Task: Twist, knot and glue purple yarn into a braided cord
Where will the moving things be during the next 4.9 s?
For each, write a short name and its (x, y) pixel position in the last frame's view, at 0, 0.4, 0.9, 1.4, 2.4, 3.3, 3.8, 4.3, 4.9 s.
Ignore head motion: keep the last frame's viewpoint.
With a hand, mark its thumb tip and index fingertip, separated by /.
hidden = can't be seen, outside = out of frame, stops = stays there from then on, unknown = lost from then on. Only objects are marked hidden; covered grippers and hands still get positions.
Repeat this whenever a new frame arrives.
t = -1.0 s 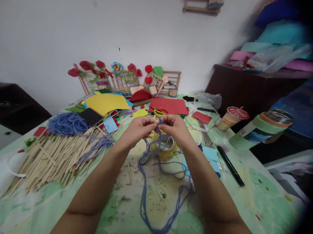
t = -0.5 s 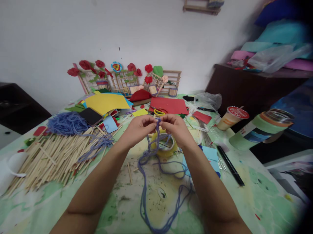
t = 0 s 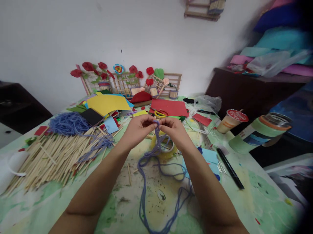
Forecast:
purple yarn strands: (157, 143) (157, 145) (157, 150) (129, 140) (153, 140) (151, 145) (155, 143) (158, 143) (147, 134)
left hand: (159, 125)/(157, 124) (160, 126)/(159, 124) (160, 127)/(157, 129) (87, 92)/(86, 96) (154, 119)/(151, 122) (157, 122)/(153, 123) (152, 119)/(150, 119) (156, 123)/(156, 118) (137, 108)/(135, 108)
right hand: (159, 127)/(157, 127) (159, 127)/(157, 129) (159, 129)/(157, 132) (189, 119)/(186, 121) (178, 123)/(176, 122) (153, 129)/(151, 134) (156, 125)/(158, 130) (155, 124)/(156, 127) (199, 113)/(198, 121)

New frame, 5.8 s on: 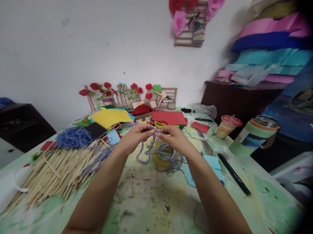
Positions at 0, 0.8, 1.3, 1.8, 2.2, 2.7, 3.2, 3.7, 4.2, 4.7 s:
purple yarn strands: (152, 147) (153, 146) (151, 139) (137, 152) (151, 151) (155, 152) (153, 149) (157, 150) (167, 149) (165, 148)
left hand: (156, 131)/(156, 132) (157, 131)/(158, 133) (153, 124)/(153, 125) (136, 118)/(134, 119) (163, 134)/(159, 131) (161, 137)/(159, 130) (160, 134)/(157, 128) (160, 137)/(160, 140) (165, 137)/(164, 141) (159, 129)/(159, 130)
right hand: (156, 134)/(158, 138) (156, 131)/(153, 133) (157, 139)/(158, 145) (155, 197)/(152, 191) (157, 129)/(158, 135) (159, 127)/(161, 135) (159, 133)/(161, 137) (163, 128)/(164, 133) (164, 122)/(167, 128) (157, 129)/(161, 135)

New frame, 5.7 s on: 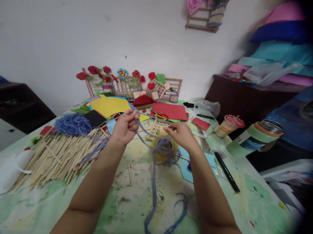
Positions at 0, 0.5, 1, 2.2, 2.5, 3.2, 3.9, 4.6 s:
purple yarn strands: (153, 148) (116, 133) (109, 150) (152, 156) (151, 159) (150, 160) (159, 154) (157, 158)
left hand: (137, 112)/(134, 112) (63, 95)/(63, 101) unknown
right hand: (165, 127)/(170, 134) (205, 113)/(202, 124) (197, 119)/(198, 131) (161, 125)/(161, 130) (161, 125)/(162, 134) (161, 132)/(163, 136) (166, 122)/(168, 127) (158, 129)/(158, 135)

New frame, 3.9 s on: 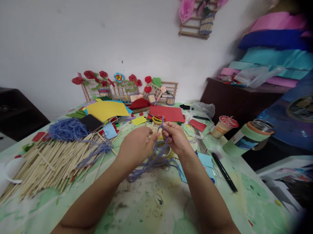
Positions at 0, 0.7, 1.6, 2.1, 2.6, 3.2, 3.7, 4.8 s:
purple yarn strands: (156, 156) (155, 160) (147, 148) (108, 132) (111, 147) (146, 157) (149, 156) (165, 144)
left hand: (159, 135)/(154, 139) (155, 132)/(156, 135) (139, 119)/(135, 118) unknown
right hand: (162, 124)/(165, 129) (155, 131)/(156, 137) (160, 125)/(164, 135) (199, 113)/(189, 123) (183, 119)/(185, 129) (156, 128)/(155, 137) (157, 130)/(163, 138) (164, 125)/(166, 129)

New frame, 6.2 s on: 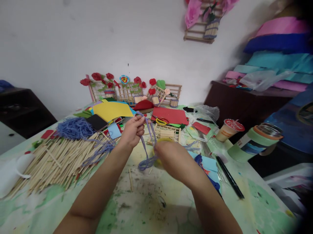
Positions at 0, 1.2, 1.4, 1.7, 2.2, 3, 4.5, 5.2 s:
purple yarn strands: (149, 144) (135, 137) (134, 135) (132, 152) (152, 154) (151, 158) (168, 150) (210, 156)
left hand: (147, 117)/(144, 119) (107, 105)/(103, 108) (95, 103)/(91, 107) (96, 103)/(91, 106) (167, 135)/(162, 137) (167, 141)/(167, 142) (162, 139)/(161, 140) (167, 225)/(172, 226)
right hand: (161, 154)/(158, 157) (204, 116)/(203, 118) (207, 119)/(206, 125) (203, 124)/(205, 132) (163, 135)/(161, 137) (164, 126)/(163, 137) (164, 128)/(164, 134) (230, 101)/(227, 110)

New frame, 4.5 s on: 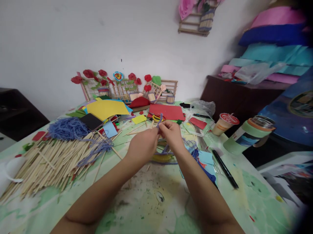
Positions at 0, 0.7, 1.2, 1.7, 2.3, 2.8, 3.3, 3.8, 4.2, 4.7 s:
purple yarn strands: (164, 146) (204, 149) (192, 191) (176, 186) (171, 185) (171, 187) (170, 182) stops
roll of clear yellowish tape: (162, 151) (162, 151) (156, 143) (152, 138) (153, 142) (150, 139) (146, 136) (150, 141) stops
left hand: (158, 135)/(157, 136) (165, 218)/(170, 219) unknown
right hand: (160, 125)/(160, 130) (223, 93)/(221, 103) (186, 134)/(187, 142) (167, 158)/(173, 161) (157, 164)/(160, 164) (157, 164)/(160, 165) (156, 162)/(159, 163) (152, 158)/(156, 158) (155, 159)/(159, 160) (156, 158)/(158, 161)

